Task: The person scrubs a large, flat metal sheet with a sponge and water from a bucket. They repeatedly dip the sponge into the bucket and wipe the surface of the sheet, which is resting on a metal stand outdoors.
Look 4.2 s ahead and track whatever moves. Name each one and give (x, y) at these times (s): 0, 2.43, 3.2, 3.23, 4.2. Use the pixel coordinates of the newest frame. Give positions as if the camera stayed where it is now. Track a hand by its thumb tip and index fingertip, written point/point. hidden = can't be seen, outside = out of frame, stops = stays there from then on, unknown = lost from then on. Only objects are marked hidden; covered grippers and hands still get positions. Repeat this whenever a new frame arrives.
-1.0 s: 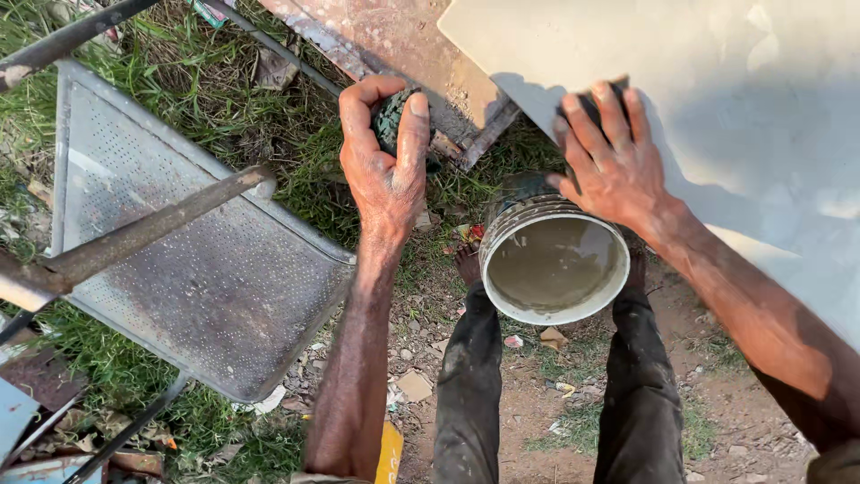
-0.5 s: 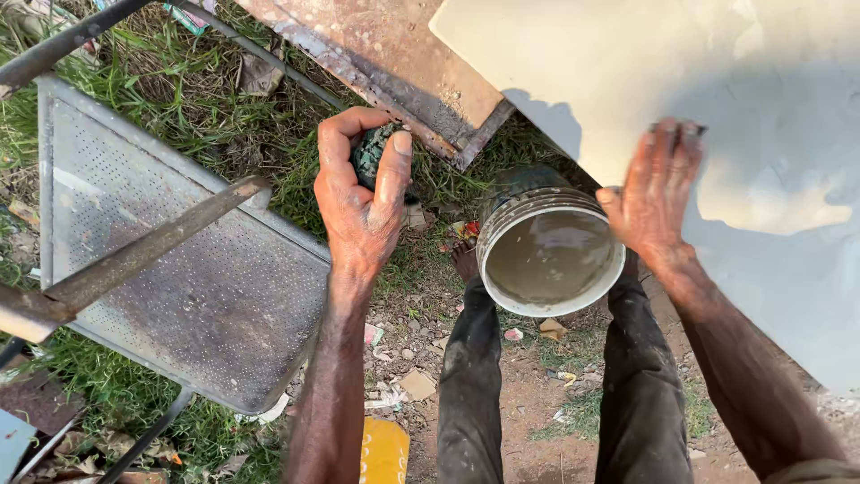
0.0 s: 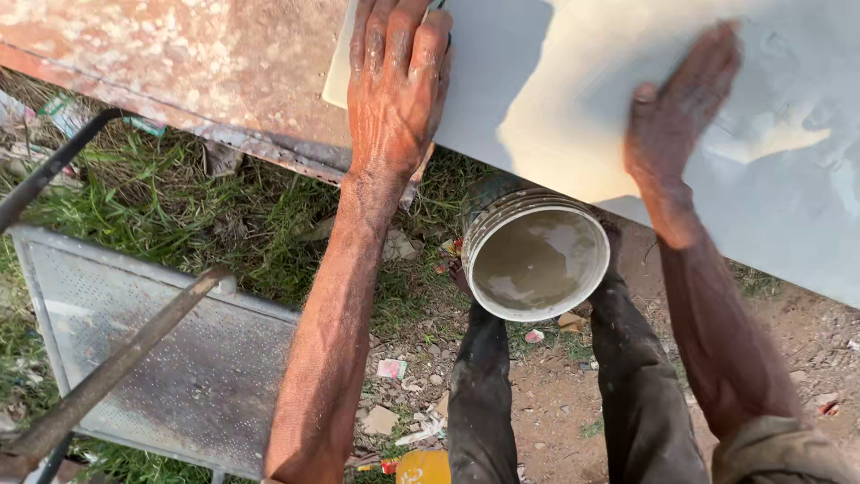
dark green sponge: (433, 11) (392, 22) (383, 28) (380, 22) (395, 32)
black sandpaper piece: hidden hidden (430, 82) (489, 96) (678, 118)
left hand: (442, 59)/(439, 32) (410, 10)/outside (405, 22)/outside (402, 20)/outside (405, 8)/outside
right hand: (631, 74)/(691, 24) (712, 44)/(769, 48) (433, 129)/(464, 70) (470, 154)/(506, 96) (639, 132)/(677, 118)

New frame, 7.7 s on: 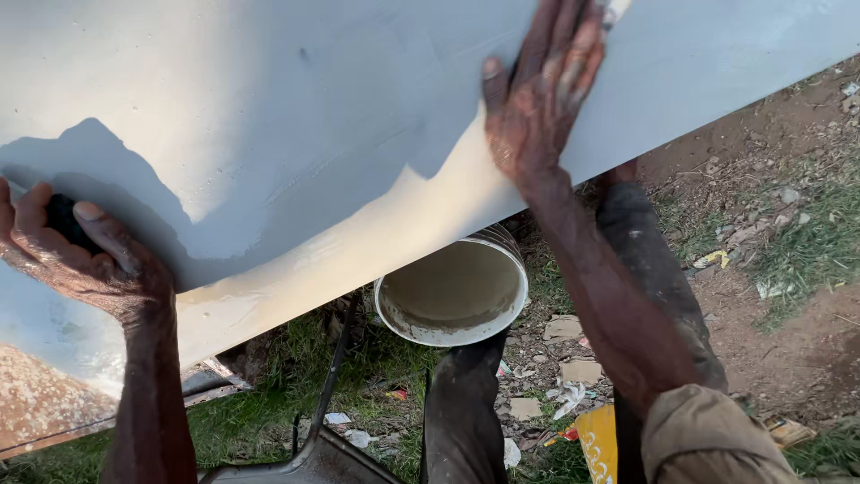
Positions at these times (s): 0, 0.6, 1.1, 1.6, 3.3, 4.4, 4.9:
dark green sponge: (70, 223) (210, 160) (350, 31) (338, 16) outside outside outside
black sandpaper piece: (571, 34) (464, 141) (660, 27) hidden outside outside outside
left hand: (83, 215)/(66, 203) (213, 119)/(188, 94) (374, 5)/outside (365, 11)/outside outside outside outside
right hand: (492, 75)/(552, 9) (407, 192)/(430, 118) (570, 75)/(634, 5) outside outside outside outside

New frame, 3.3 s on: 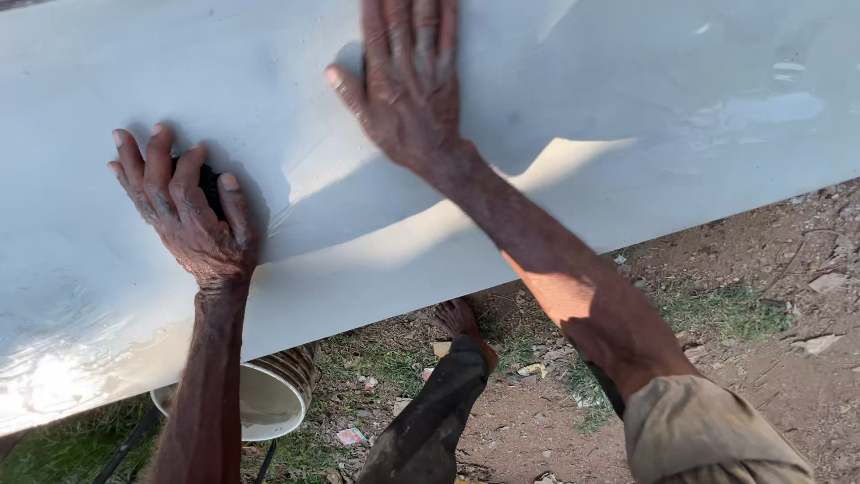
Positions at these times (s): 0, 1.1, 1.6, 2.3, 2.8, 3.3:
dark green sponge: (204, 188) (211, 178) (204, 184) hidden hidden (218, 174)
black sandpaper piece: (400, 47) (662, 60) (761, 114) (514, 214) (539, 210) (513, 158)
left hand: (220, 173)/(195, 147) (234, 171)/(200, 139) (231, 178)/(198, 156) (209, 172)/(183, 153) (201, 171)/(179, 155) (227, 182)/(209, 168)
right hand: (283, 142)/(292, 53) (602, 84)/(672, 35) (716, 98)/(778, 81) (518, 237)/(547, 186) (544, 229)/(574, 182) (511, 186)/(543, 125)

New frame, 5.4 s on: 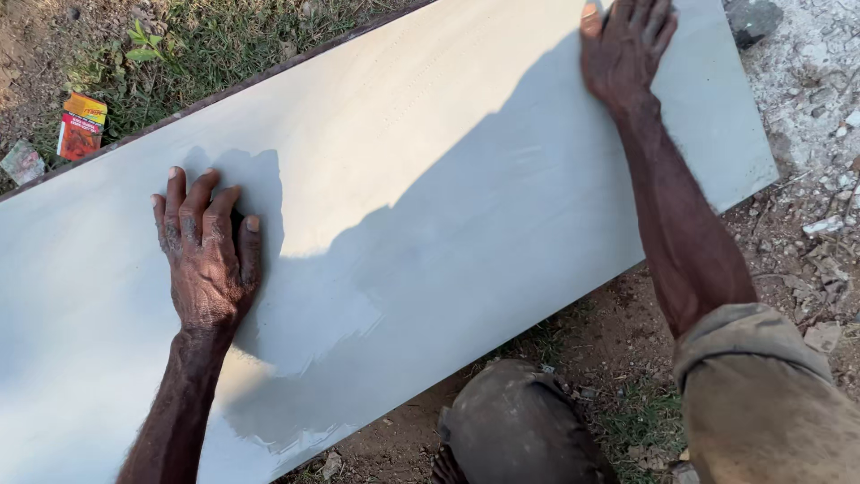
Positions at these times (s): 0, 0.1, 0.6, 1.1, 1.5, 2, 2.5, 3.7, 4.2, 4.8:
dark green sponge: (231, 226) (231, 227) (228, 225) (222, 215) (197, 359) outside outside (318, 191) (326, 193) (317, 187)
black sandpaper piece: (634, 19) (475, 142) (527, 244) (621, 225) (558, 263) hidden hidden (385, 160) (391, 102) (491, 24)
left hand: (251, 216)/(232, 190) (252, 213)/(232, 189) (245, 221)/(229, 195) (238, 226)/(225, 193) (343, 366)/(321, 338) (485, 427)/(472, 408) outside (343, 185)/(323, 149) stops
right hand: (525, 66)/(568, 12) (458, 185)/(473, 125) (548, 238)/(580, 186) (599, 241)/(632, 190) (537, 292)/(556, 238) unknown

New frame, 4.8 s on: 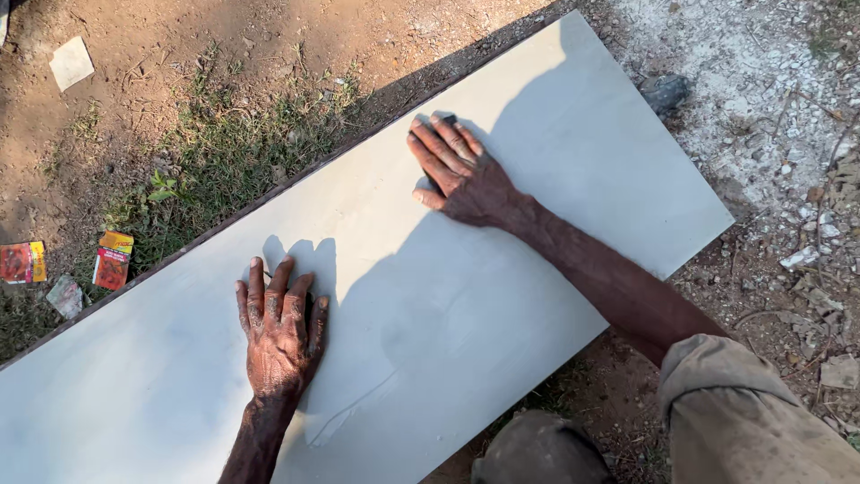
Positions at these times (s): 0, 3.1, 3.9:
dark green sponge: (304, 309) (306, 302) (309, 250)
black sandpaper piece: (442, 151) (654, 216) (519, 244)
left hand: (322, 300)/(310, 278) (320, 299)/(309, 280) (326, 242)/(316, 223)
right hand: (422, 193)/(422, 141) (606, 222)/(650, 191) (516, 273)/(524, 215)

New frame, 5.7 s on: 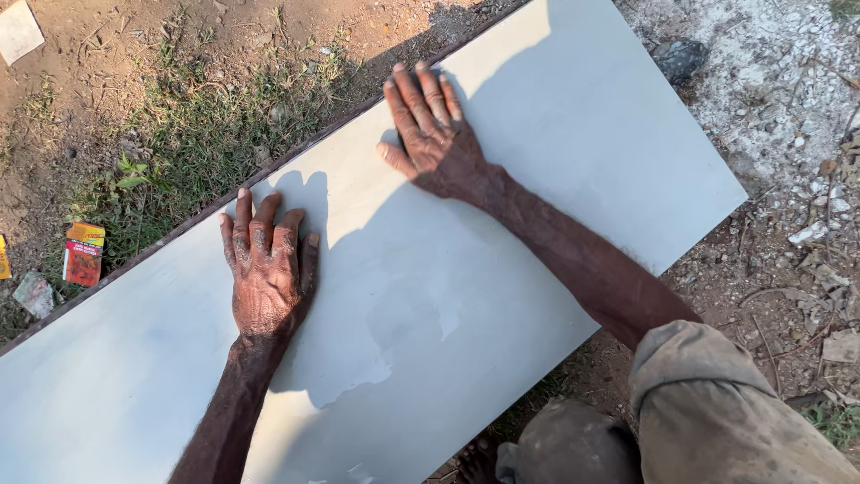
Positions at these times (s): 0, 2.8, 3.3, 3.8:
dark green sponge: (294, 255) (288, 240) (274, 228) (140, 433)
black sandpaper piece: (421, 105) (363, 135) hidden hidden
left hand: (312, 235)/(299, 209) (300, 228)/(271, 197) (277, 222)/(260, 191) (159, 425)/(129, 414)
right hand: (416, 114)/(432, 58) (335, 184)/(335, 123) (297, 162)/(295, 100) (460, 98)/(487, 48)

